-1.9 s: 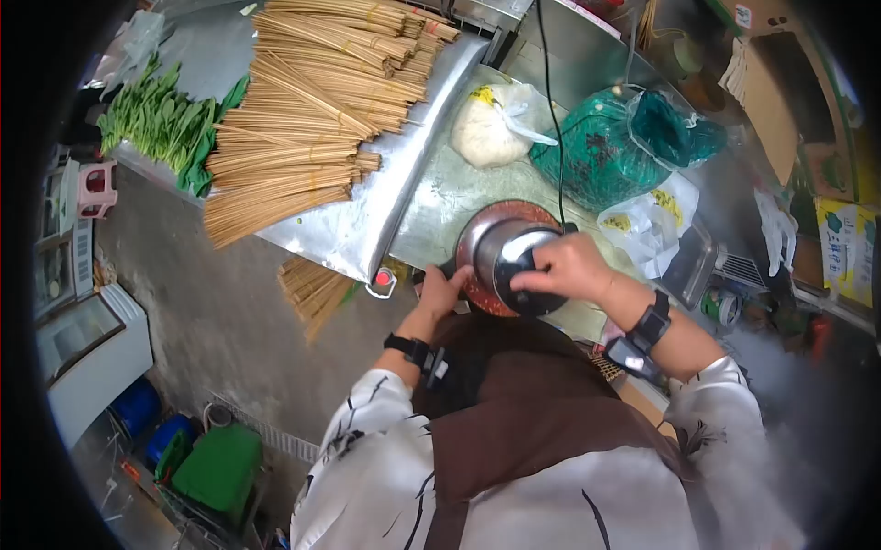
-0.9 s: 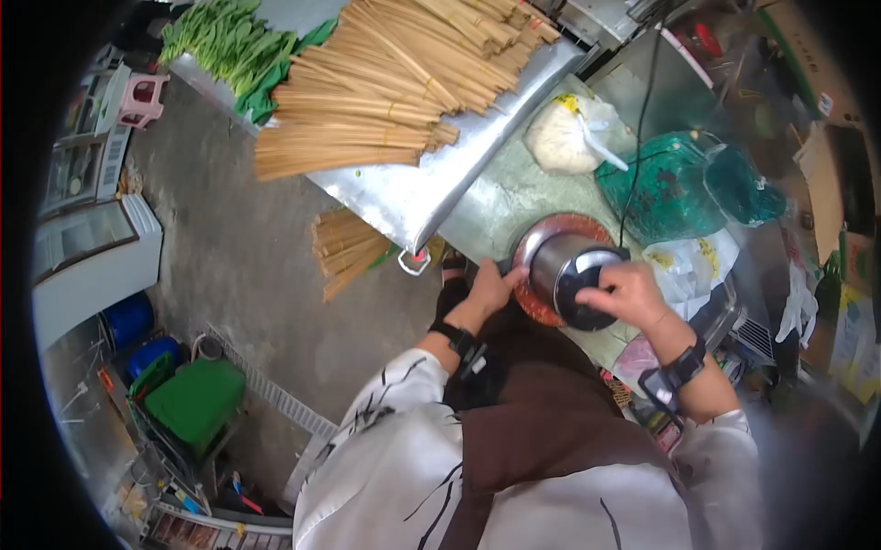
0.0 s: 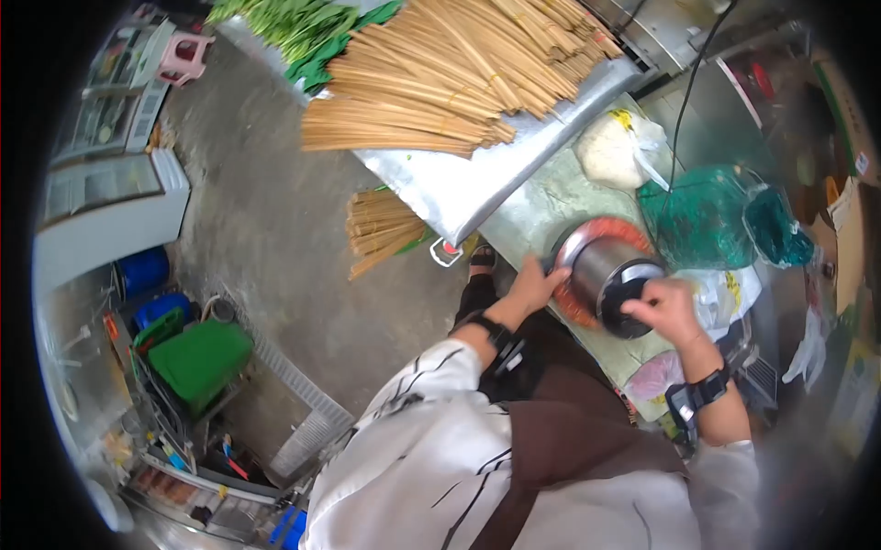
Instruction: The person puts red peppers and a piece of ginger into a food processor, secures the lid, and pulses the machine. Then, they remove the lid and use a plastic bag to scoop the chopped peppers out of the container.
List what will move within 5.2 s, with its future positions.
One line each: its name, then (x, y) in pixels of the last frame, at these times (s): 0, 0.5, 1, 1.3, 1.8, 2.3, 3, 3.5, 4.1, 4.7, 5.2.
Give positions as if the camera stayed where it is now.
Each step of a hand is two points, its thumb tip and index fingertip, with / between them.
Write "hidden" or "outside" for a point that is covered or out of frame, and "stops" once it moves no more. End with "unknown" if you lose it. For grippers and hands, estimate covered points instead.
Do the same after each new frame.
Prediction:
black and steel food processor motor unit: (617, 286) (629, 281) (626, 294) (652, 230) (639, 225) (620, 225) (624, 238) (633, 244) (660, 252) (708, 300) (657, 284)
food processor bowl of chopped red peppers: (599, 274) (603, 269) (599, 281) (619, 226) (614, 221) (604, 225) (605, 230) (611, 229) (605, 231) (574, 253) (581, 253)
clear round food processor lid: (603, 272) (610, 268) (606, 279) (626, 223) (618, 218) (604, 224) (605, 228) (614, 230) (612, 233) (574, 248) (576, 249)
left hand: (568, 273)/(540, 254) (567, 269)/(542, 250) (565, 279)/(540, 263) (585, 226)/(550, 217) (584, 209)/(545, 202) (574, 214)/(538, 204) (578, 213)/(545, 204) (573, 215)/(542, 207) (568, 223)/(537, 214) (526, 264)/(509, 263) (534, 269)/(497, 247)
right hand: (622, 310)/(649, 308) (624, 305)/(653, 303) (618, 316)/(649, 317) (652, 230)/(674, 243) (645, 223)/(666, 235) (636, 208)/(656, 223) (643, 226)/(663, 239) (655, 227)/(665, 239) (677, 249)/(687, 253) (724, 293)/(722, 306) (652, 299)/(661, 304)

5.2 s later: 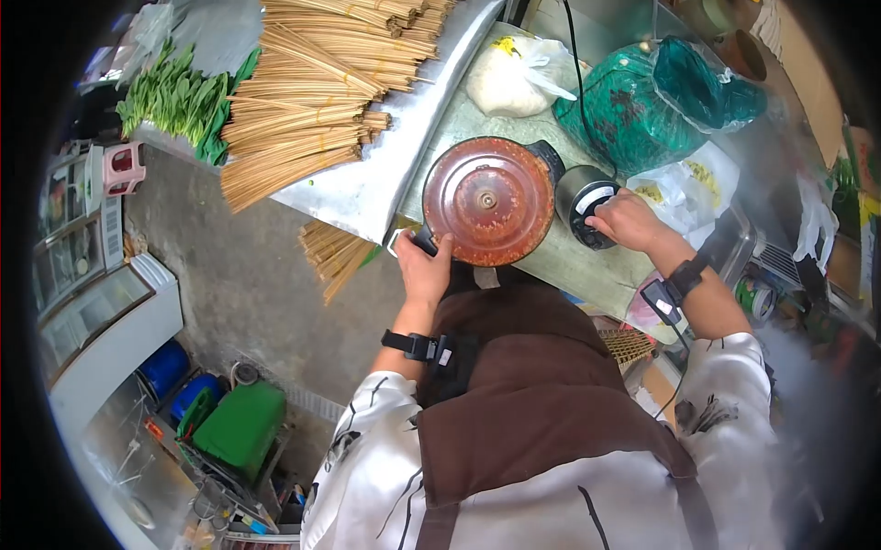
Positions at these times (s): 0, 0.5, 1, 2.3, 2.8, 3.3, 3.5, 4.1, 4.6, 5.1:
clear round food processor lid: (489, 201) (489, 200) (488, 201) (570, 192) (574, 194) (524, 181) (483, 203) (486, 208) (476, 198) (643, 193)
left hand: (449, 238)/(409, 230) (463, 210)/(424, 175) (462, 205)/(432, 189) (391, 234)/(413, 237) (402, 234)/(419, 242) (406, 244)/(417, 250) (414, 248)/(423, 255) (394, 262)/(407, 264) (378, 250)/(396, 255) (369, 259)/(384, 257)
right hand: (591, 223)/(608, 224) (584, 211)/(595, 207) (572, 232)/(584, 210) (598, 229)/(588, 200) (605, 233)/(591, 202) (523, 246)/(541, 214) (481, 276)/(486, 234) (473, 257)/(460, 234) (478, 251)/(467, 215) (722, 250)/(702, 212)

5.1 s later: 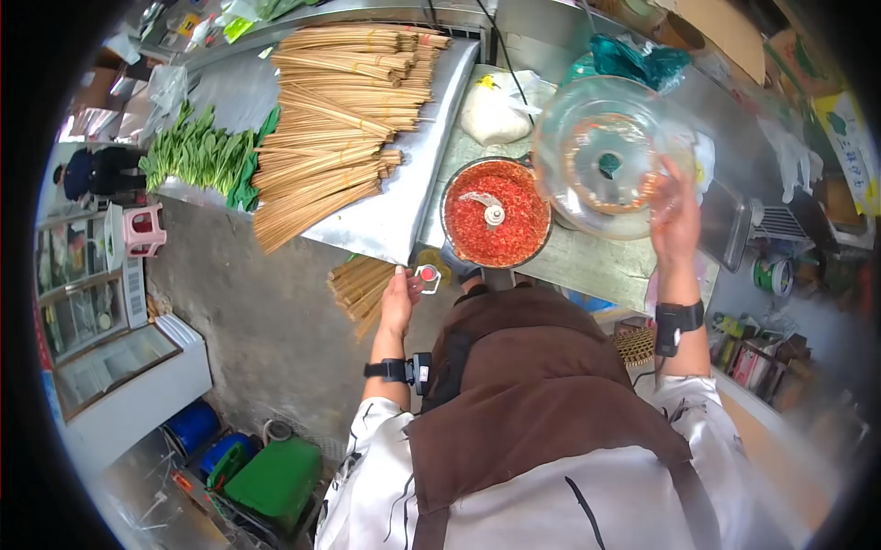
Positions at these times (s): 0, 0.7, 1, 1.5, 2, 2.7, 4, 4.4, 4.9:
clear round food processor lid: (610, 158) (627, 254) (629, 236) stops
white plastic bag with yellow print: (702, 154) (702, 154) (702, 154) (702, 154) (686, 150) (725, 184) (543, 329) (399, 309) (488, 317)
left hand: (398, 268)/(411, 271) (433, 261)/(432, 273) (435, 269)/(431, 280) (442, 281)/(434, 287) (439, 289)/(428, 296) (564, 215)/(553, 184) (537, 322)/(551, 306) (411, 303)/(407, 299) (515, 364)/(508, 340)
right hand: (686, 179)/(662, 158) (657, 265)/(644, 260) (670, 248)/(680, 242) (655, 181)/(653, 180) (703, 163)/(724, 163) (753, 209)/(754, 210) (571, 324)/(579, 294) (578, 401)/(584, 371) (591, 378)/(576, 350)

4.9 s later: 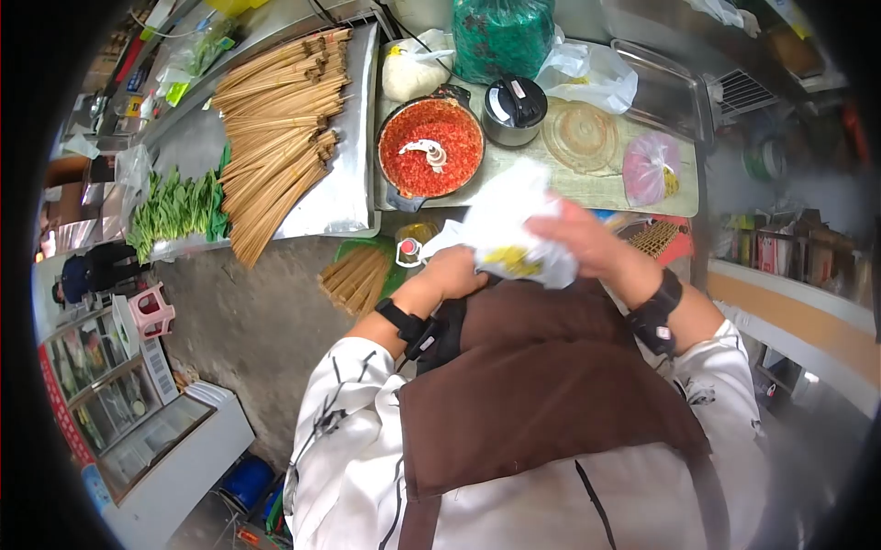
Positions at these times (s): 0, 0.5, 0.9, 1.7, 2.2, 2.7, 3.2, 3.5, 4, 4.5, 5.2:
white plastic bag with yellow print: (447, 242) (471, 228) (457, 250) (410, 267) (390, 292) (371, 297) (366, 292) (359, 299) (365, 301) (365, 286) (383, 318)
white plastic bag with yellow print: (516, 227) (516, 267) (515, 291) (532, 278) (512, 283) (499, 290) (486, 278) (484, 273) (479, 262) (494, 236) (494, 236)
left hand: (489, 280)/(476, 259) (500, 276)/(482, 265) (478, 280)/(462, 275) (428, 268)/(431, 277) (387, 288)/(399, 292) (366, 294)/(374, 298) (360, 293)/(367, 299) (360, 299)/(365, 314) (360, 301)/(365, 306) (364, 278)/(366, 297) (379, 315)/(387, 329)
right hand: (529, 222)/(506, 204) (499, 286)/(503, 281) (513, 288)/(509, 276) (511, 287)/(510, 281) (490, 307)/(488, 291) (489, 301)/(480, 285) (476, 286)/(491, 280) (484, 282)/(487, 272) (473, 282)/(470, 275) (419, 152)/(425, 142) (430, 164)/(433, 154)

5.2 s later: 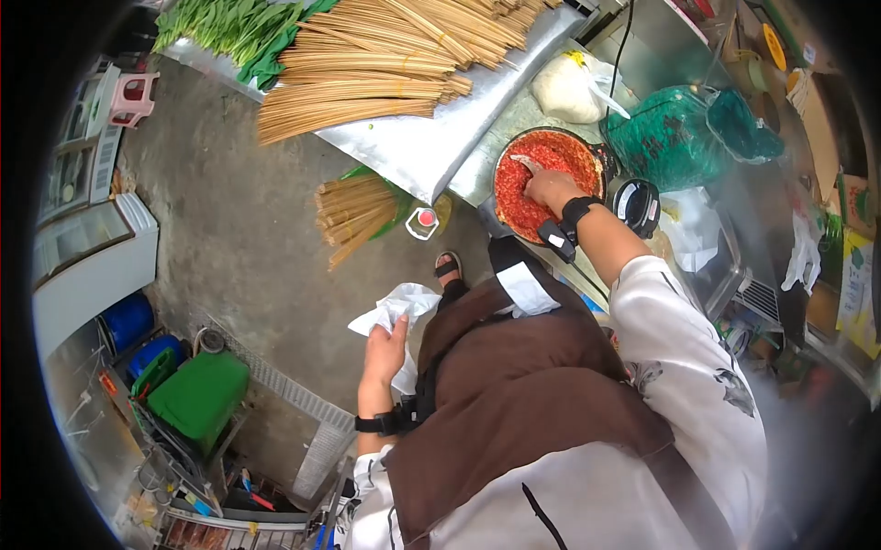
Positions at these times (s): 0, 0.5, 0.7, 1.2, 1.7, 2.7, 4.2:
food processor blade with white shaft: (535, 179) (542, 190) (546, 192) (557, 199) (559, 211) (546, 207) (657, 264)
white plastic bag with yellow print: (395, 311) (386, 320) (383, 313) (387, 299) (399, 291) (394, 287) (463, 279)
left hand: (402, 316)/(395, 326) (393, 323)/(388, 331) (389, 319)/(385, 325) (394, 303)/(384, 312) (408, 296)/(389, 307) (399, 294)/(390, 301) (467, 288)/(448, 292)
right hand: (530, 193)/(535, 182) (535, 197)/(545, 195) (543, 200)/(552, 198) (570, 211)/(573, 226) (571, 225)/(570, 244) (561, 224)/(563, 236) (669, 261)/(672, 267)

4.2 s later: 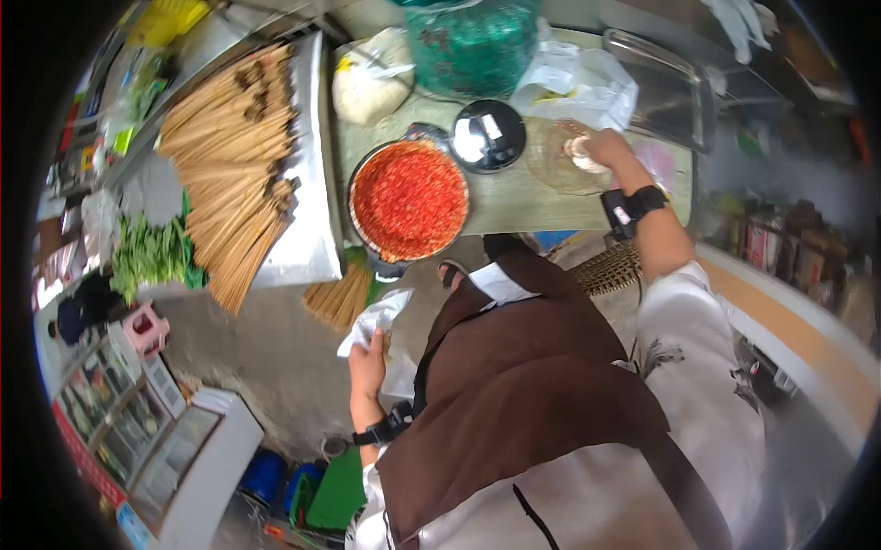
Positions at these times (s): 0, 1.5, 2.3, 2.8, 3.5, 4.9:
food processor blade with white shaft: (581, 151) (580, 203) (580, 203) (580, 203) (580, 203) hidden
white plastic bag with yellow print: (376, 324) (301, 331) (335, 319) (333, 342) (342, 342) (329, 123)
left hand: (377, 332)/(376, 340) (266, 380)/(270, 346) (317, 337)/(311, 332) (317, 369)/(301, 354) (310, 328)/(306, 315) (314, 203)/(309, 187)
right hand: (580, 144)/(595, 143) (348, 294)/(339, 310) (415, 279)/(438, 273) (363, 302)/(365, 294) (311, 328)/(308, 313) (396, 78)/(386, 74)

